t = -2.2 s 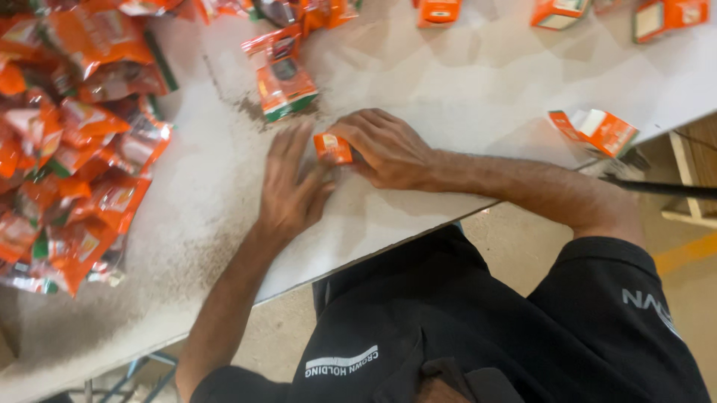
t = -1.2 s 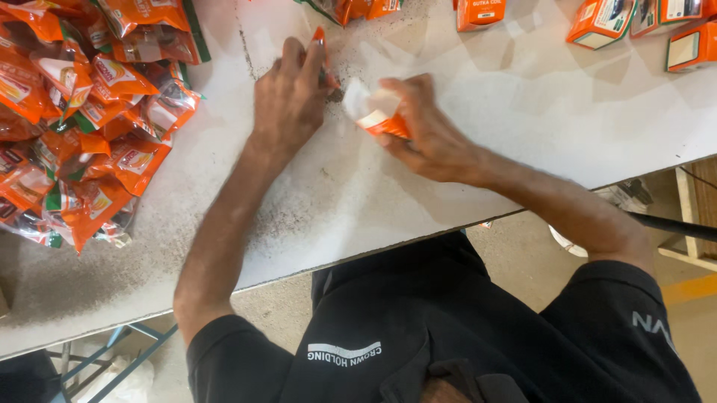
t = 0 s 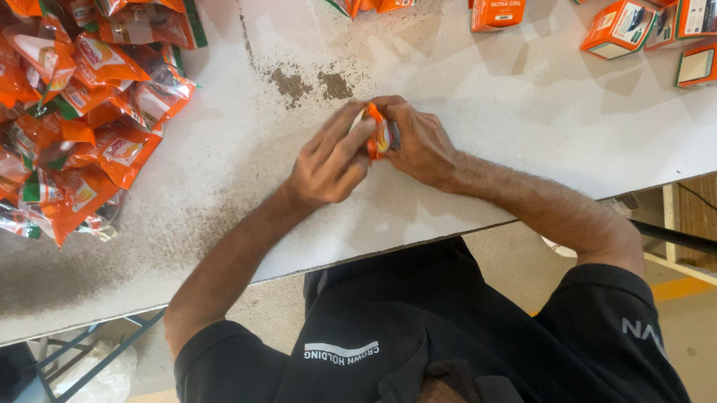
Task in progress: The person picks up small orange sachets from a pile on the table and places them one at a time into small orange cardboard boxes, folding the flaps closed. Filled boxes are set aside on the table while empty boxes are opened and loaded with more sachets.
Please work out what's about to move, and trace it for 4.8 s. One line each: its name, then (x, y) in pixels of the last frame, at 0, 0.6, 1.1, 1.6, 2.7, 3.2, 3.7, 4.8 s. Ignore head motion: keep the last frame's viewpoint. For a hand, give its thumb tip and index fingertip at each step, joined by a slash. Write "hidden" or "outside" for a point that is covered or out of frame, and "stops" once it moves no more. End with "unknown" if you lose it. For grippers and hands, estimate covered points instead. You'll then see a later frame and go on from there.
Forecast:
small orange cardboard box: (379, 129) (372, 121) (358, 116) (363, 122) (513, 36) hidden hidden hidden
small orange cardboard box: hidden hidden hidden hidden hidden hidden outside (374, 113)
orange sachet: hidden hidden hidden hidden outside outside outside (363, 116)
left hand: (376, 143)/(355, 156) (366, 118)/(365, 104) (357, 126)/(356, 103) (356, 116)/(355, 101) (353, 141)/(346, 119) (354, 143)/(355, 125) outside (370, 123)/(359, 105)
right hand: (367, 145)/(377, 109) (367, 150)/(376, 113) (370, 146)/(364, 107) (370, 145)/(371, 119) (507, 56)/(537, 21) unknown

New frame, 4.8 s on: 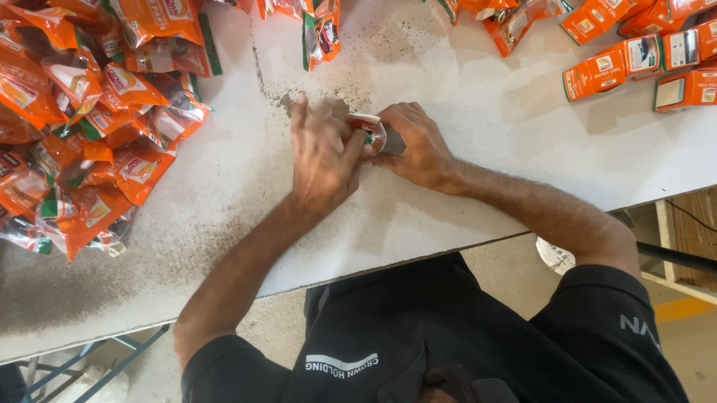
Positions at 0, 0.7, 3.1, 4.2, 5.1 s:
orange sachet: (322, 32) (322, 32) outside (370, 154) (371, 138)
left hand: (372, 145)/(361, 127) (343, 147)/(355, 120) (342, 73)/(338, 13) (367, 163)/(358, 162) (355, 123)/(359, 115)

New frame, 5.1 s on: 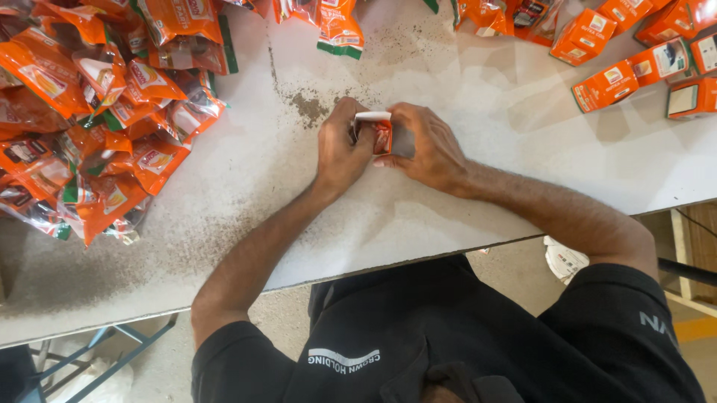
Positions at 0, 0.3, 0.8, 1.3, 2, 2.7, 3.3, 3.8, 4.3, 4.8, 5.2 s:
orange sachet: hidden hidden hidden hidden hidden hidden hidden (345, 144) (387, 142) stops
left hand: (366, 124)/(370, 116) (364, 136)/(369, 122) (373, 143)/(378, 118) (385, 165)/(364, 155) unknown
right hand: (378, 165)/(393, 111) (383, 159)/(380, 126) (382, 159)/(393, 135) (384, 159)/(397, 123) (445, 88)/(472, 29) (417, 131)/(423, 64) (388, 171)/(379, 120) (404, 159)/(385, 119) (388, 173)/(379, 108) (386, 169)/(393, 100) (389, 166)/(407, 97)

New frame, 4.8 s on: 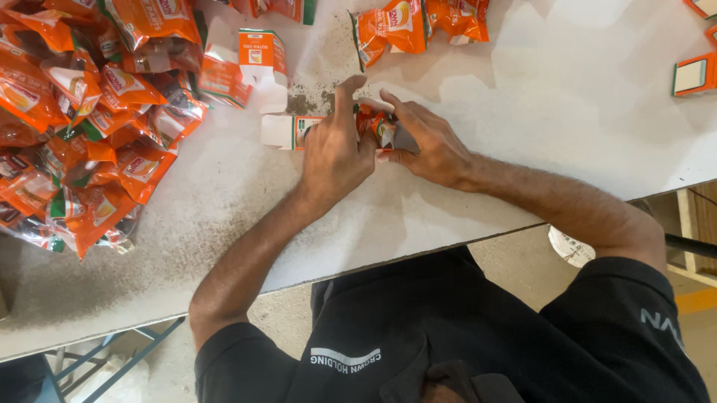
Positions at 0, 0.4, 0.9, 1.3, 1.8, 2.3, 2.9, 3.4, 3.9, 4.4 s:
small orange cardboard box: (379, 128) (382, 128) (377, 129) (376, 133) (368, 129) (374, 139) (379, 139) (472, 44) (520, 39) (520, 39)
small orange cardboard box: (291, 132) (291, 132) (291, 132) (288, 141) (266, 129) (266, 129) (266, 129) (265, 125) (381, 133) (389, 133)
orange sachet: (389, 30) (389, 30) (389, 30) (389, 30) (389, 30) (389, 30) (389, 30) (389, 30) (393, 24) (353, 146)
left hand: (363, 135)/(358, 84) (367, 134)/(360, 91) (375, 133)/(364, 114) (376, 128)/(360, 111) (366, 132)/(361, 126) (368, 160)/(374, 129) (377, 162)/(365, 153) (291, 129)/(228, 104) (378, 51)/(371, 9) (356, 152)/(335, 130)
right hand: (381, 162)/(385, 89) (384, 158)/(399, 85) (383, 162)/(392, 92) (381, 160)/(393, 102) (384, 157)/(374, 130) (384, 155)/(395, 113) (382, 159)/(387, 110) (427, 98)/(430, 42) (387, 155)/(384, 110) (389, 160)/(386, 120)

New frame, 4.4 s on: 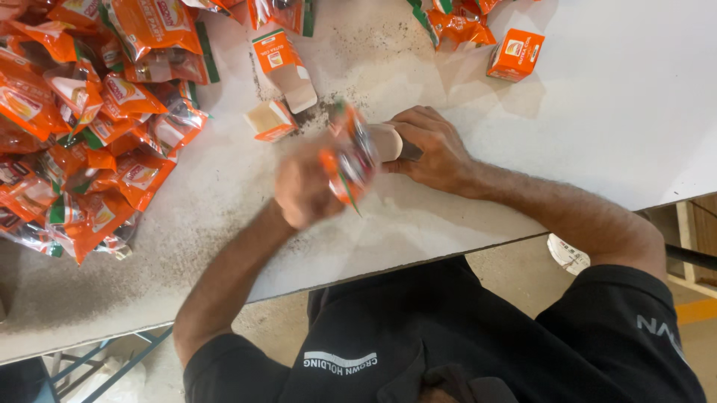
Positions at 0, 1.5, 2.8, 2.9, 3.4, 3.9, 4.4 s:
small orange cardboard box: (387, 142) (361, 143) (461, 65) stops
small orange cardboard box: (272, 120) (272, 120) (298, 130) (348, 127) (386, 119) (387, 131) (385, 127)
small orange cardboard box: (283, 67) (283, 67) (283, 67) (283, 67) (219, 56) (226, 85) (226, 85)
orange sachet: (281, 16) (281, 16) (281, 16) (281, 16) (328, 80) (375, 144) (385, 136)
left hand: (352, 162)/(333, 141) (361, 143)/(362, 128) (323, 129)/(287, 111) (359, 142)/(335, 114) (272, 14)/outside (369, 169)/(367, 160) (381, 156)/(373, 136)
right hand: (387, 169)/(383, 130) (375, 164)/(376, 144) (375, 158)/(379, 104) (370, 169)/(369, 113) (386, 143)/(388, 94) (383, 157)/(380, 115) (383, 155)/(379, 115)

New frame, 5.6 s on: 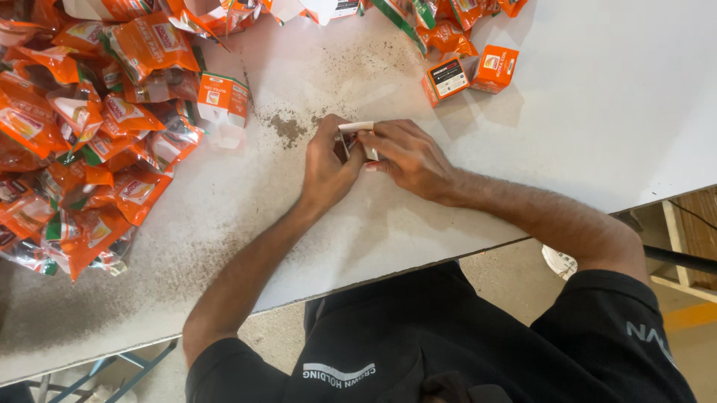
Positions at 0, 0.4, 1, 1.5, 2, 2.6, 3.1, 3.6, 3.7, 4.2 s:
small orange cardboard box: (494, 68) (494, 68) (494, 68) (549, 66) (551, 51) (552, 31) stops
small orange cardboard box: (358, 142) (360, 146) (365, 145) (467, 80) (589, 83) stops
small orange cardboard box: hidden hidden hidden hidden hidden (472, 44) (378, 129) (373, 133) (375, 134) (367, 137)
orange sachet: hidden hidden (455, 34) (455, 34) (479, 18) (412, 85) (372, 142) (369, 140) (375, 142) hidden
left hand: (362, 142)/(356, 132) (347, 140)/(350, 135) (365, 169)/(362, 156) (372, 81)/(367, 47) (495, 6)/outside (412, 96)/(422, 70) (367, 158)/(374, 153) (382, 154)/(373, 143) (384, 146)/(376, 139) (359, 126)/(355, 127)
right hand: (370, 170)/(365, 133) (370, 166)/(361, 134) (367, 167)/(373, 125) (455, 97)/(477, 47) (511, 44)/outside (445, 88)/(477, 38) (381, 166)/(381, 134) (379, 168)/(375, 126) stops

